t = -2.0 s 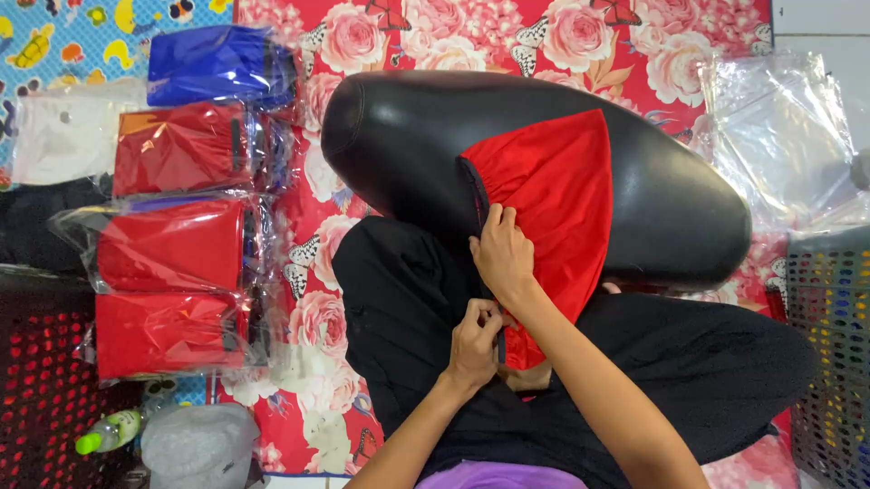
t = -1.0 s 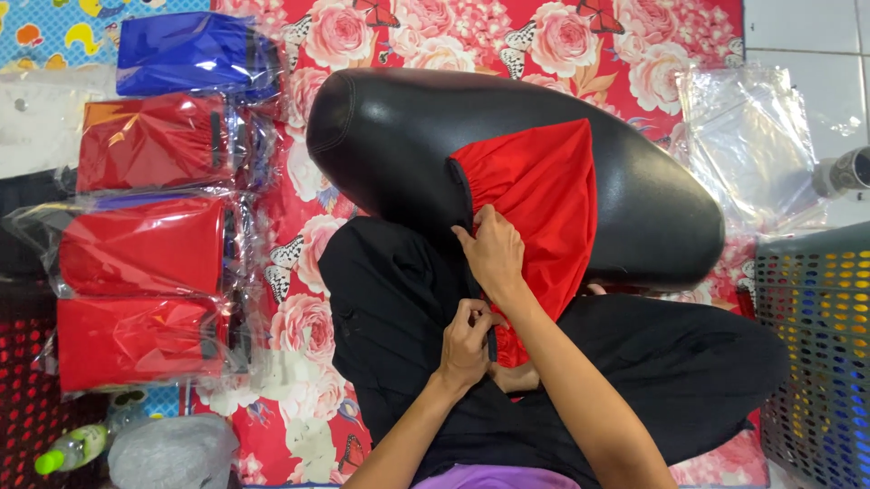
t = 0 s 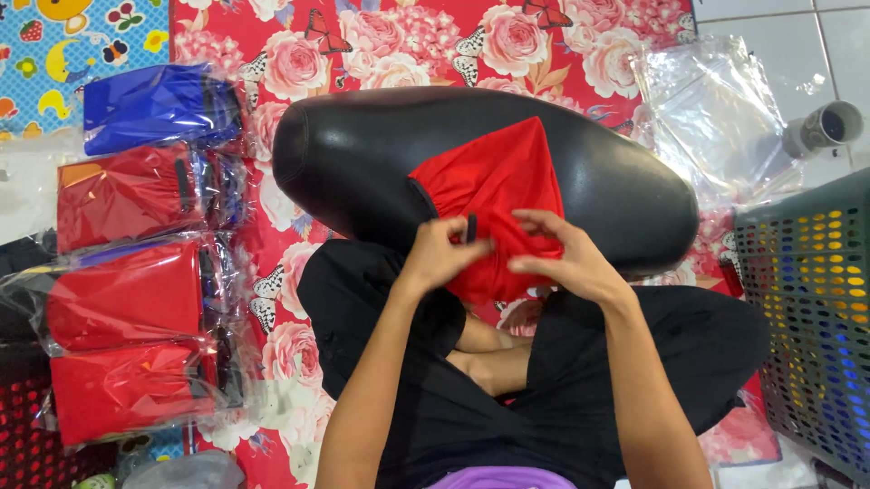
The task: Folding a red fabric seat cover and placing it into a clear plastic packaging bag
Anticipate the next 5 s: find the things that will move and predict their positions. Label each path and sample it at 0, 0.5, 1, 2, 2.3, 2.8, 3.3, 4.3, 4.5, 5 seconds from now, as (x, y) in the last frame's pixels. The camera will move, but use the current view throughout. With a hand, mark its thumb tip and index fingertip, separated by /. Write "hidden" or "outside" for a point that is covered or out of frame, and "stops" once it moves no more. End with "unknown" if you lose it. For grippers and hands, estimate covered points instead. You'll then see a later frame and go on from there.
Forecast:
left hand: (486, 249)/(473, 248) (464, 190)/(457, 200) (474, 201)/(464, 209) (504, 225)/(499, 187) (504, 226)/(501, 187) (500, 230)/(502, 195) (506, 225)/(500, 188) (510, 277)/(506, 245) (471, 277)/(486, 244) (463, 262)/(466, 248)
right hand: (503, 271)/(511, 212) (520, 177)/(521, 187) (526, 186)/(530, 198) (531, 201)/(532, 198) (490, 244)/(504, 204) (473, 203)/(474, 169) (504, 170)/(511, 135) (516, 282)/(503, 246) (516, 281)/(501, 245) (521, 284)/(512, 272)

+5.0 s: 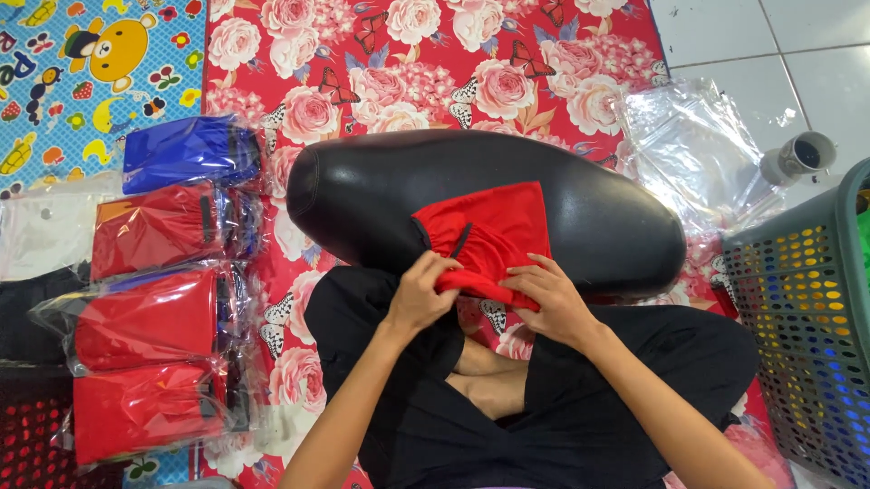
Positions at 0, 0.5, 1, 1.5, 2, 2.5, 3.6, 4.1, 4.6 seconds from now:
left hand: (457, 281)/(459, 267) (444, 213)/(437, 216) (438, 206)/(429, 225) (457, 212)/(444, 215) (450, 205)/(429, 219) (453, 224)/(425, 245) (444, 220)/(422, 232) stops
right hand: (511, 299)/(502, 287) (515, 205)/(519, 217) (541, 215)/(541, 223) (552, 213)/(539, 226) (543, 215)/(534, 235) (549, 216)/(534, 246) (541, 219)/(534, 225) (475, 255)/(490, 230) (467, 252)/(478, 215)

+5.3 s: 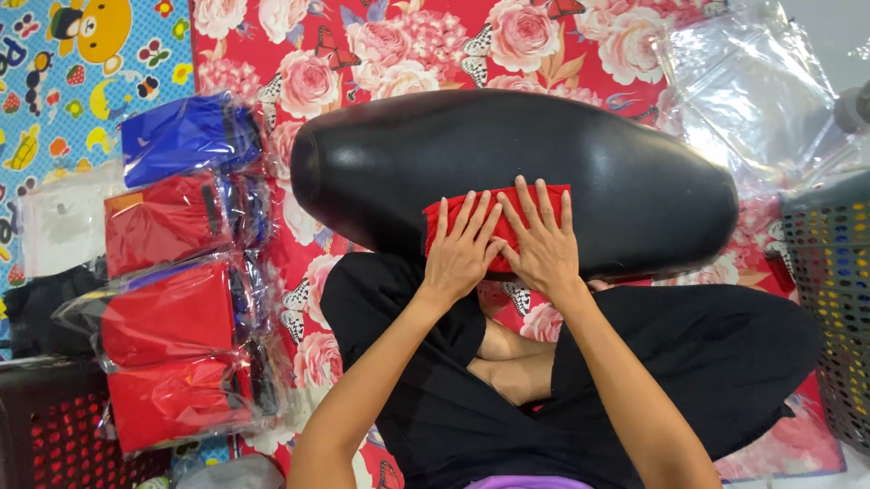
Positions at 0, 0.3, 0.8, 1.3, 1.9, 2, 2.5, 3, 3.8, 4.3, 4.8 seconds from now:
red fabric seat cover: (498, 228) (498, 230) (497, 230) (498, 228) (506, 231) (508, 233) (501, 230) (501, 231) (501, 233) (545, 173) (521, 188)
left hand: (505, 239)/(501, 203) (501, 238)/(496, 198) (497, 231)/(497, 194) (495, 234)/(495, 196) (499, 235)/(497, 197) (488, 232)/(490, 200) (446, 228)/(428, 206) (446, 231)/(415, 216) (455, 240)/(436, 231) (552, 287)/(562, 292) (534, 270)/(536, 282)
right hand: (493, 240)/(498, 195) (494, 238)/(499, 195) (512, 225)/(517, 188) (472, 238)/(488, 192) (530, 218)/(550, 177) (530, 219)/(550, 178) (537, 218)/(550, 179) (538, 214)/(556, 177) (481, 262)/(492, 260) (564, 210)/(551, 213) (529, 215)/(542, 218)

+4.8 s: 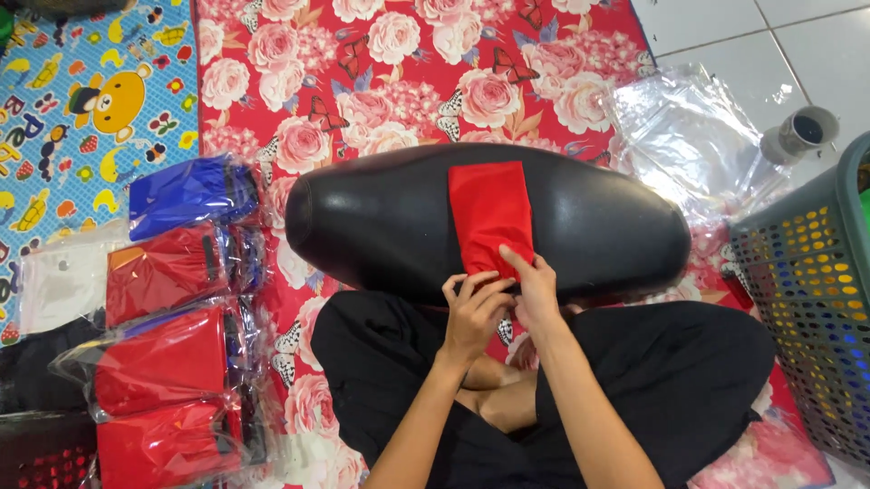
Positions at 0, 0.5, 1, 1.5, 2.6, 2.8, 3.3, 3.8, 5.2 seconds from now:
left hand: (507, 292)/(509, 303) (493, 270)/(486, 273) (512, 269)/(491, 269) (511, 267)/(494, 262) (489, 262)/(485, 240) (472, 233)/(468, 225) (459, 175)/(453, 173) (456, 175)/(447, 181) (520, 201)/(528, 174)
right hand: (500, 245)/(514, 249) (520, 250)/(517, 251) (528, 258)/(527, 265) (526, 268)/(536, 249) (484, 259)/(490, 228) (483, 264)/(485, 230) (483, 267)/(483, 234) (483, 267)/(483, 235) (478, 272)/(484, 234)

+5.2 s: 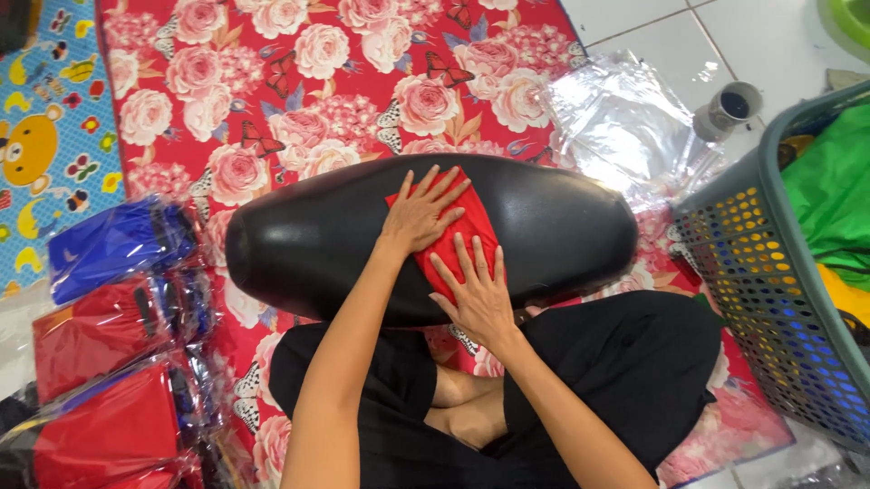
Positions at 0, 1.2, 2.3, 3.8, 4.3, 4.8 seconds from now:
left hand: (464, 212)/(469, 183) (353, 217)/(346, 201) stops
right hand: (429, 292)/(429, 254) (610, 179)/(615, 172) (621, 168)/(629, 166) (597, 172)/(613, 167) (597, 172)/(605, 168) (594, 178)/(600, 176)

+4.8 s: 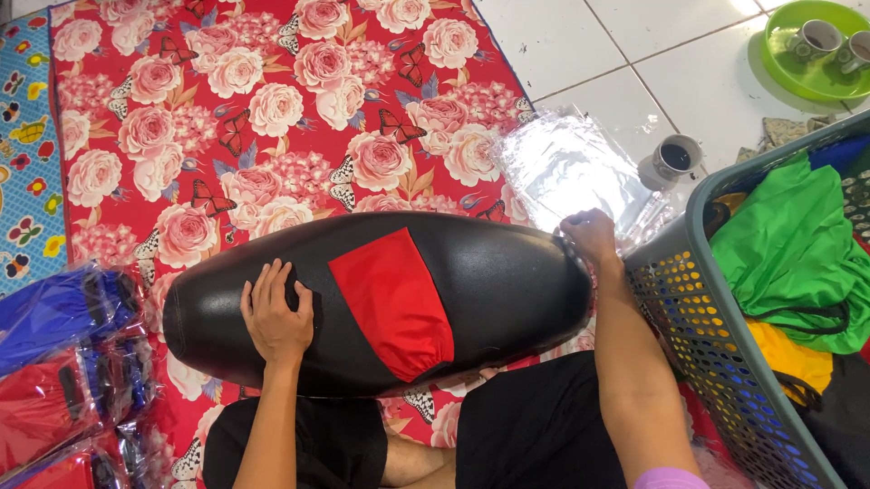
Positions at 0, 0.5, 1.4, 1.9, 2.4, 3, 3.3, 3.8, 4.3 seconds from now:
clear plastic packaging bag: hidden (578, 186) (583, 179) (458, 236) (329, 340) (265, 360) (262, 364) (274, 354) (276, 357)
left hand: (295, 283)/(289, 267) (294, 283)/(289, 266) (294, 283)/(287, 266) (297, 287)/(290, 271) (287, 365)/(302, 340) (242, 387)/(260, 362) (233, 389)/(254, 364) (288, 400)/(295, 379) (296, 397)/(300, 390)
right hand: (551, 228)/(557, 225) (578, 220)/(587, 206) (621, 185)/(622, 186) (421, 262)/(428, 254) (309, 410)/(288, 378) (344, 392)/(348, 393) (323, 389)/(323, 377) (315, 374)/(320, 376) (320, 376)/(322, 368)

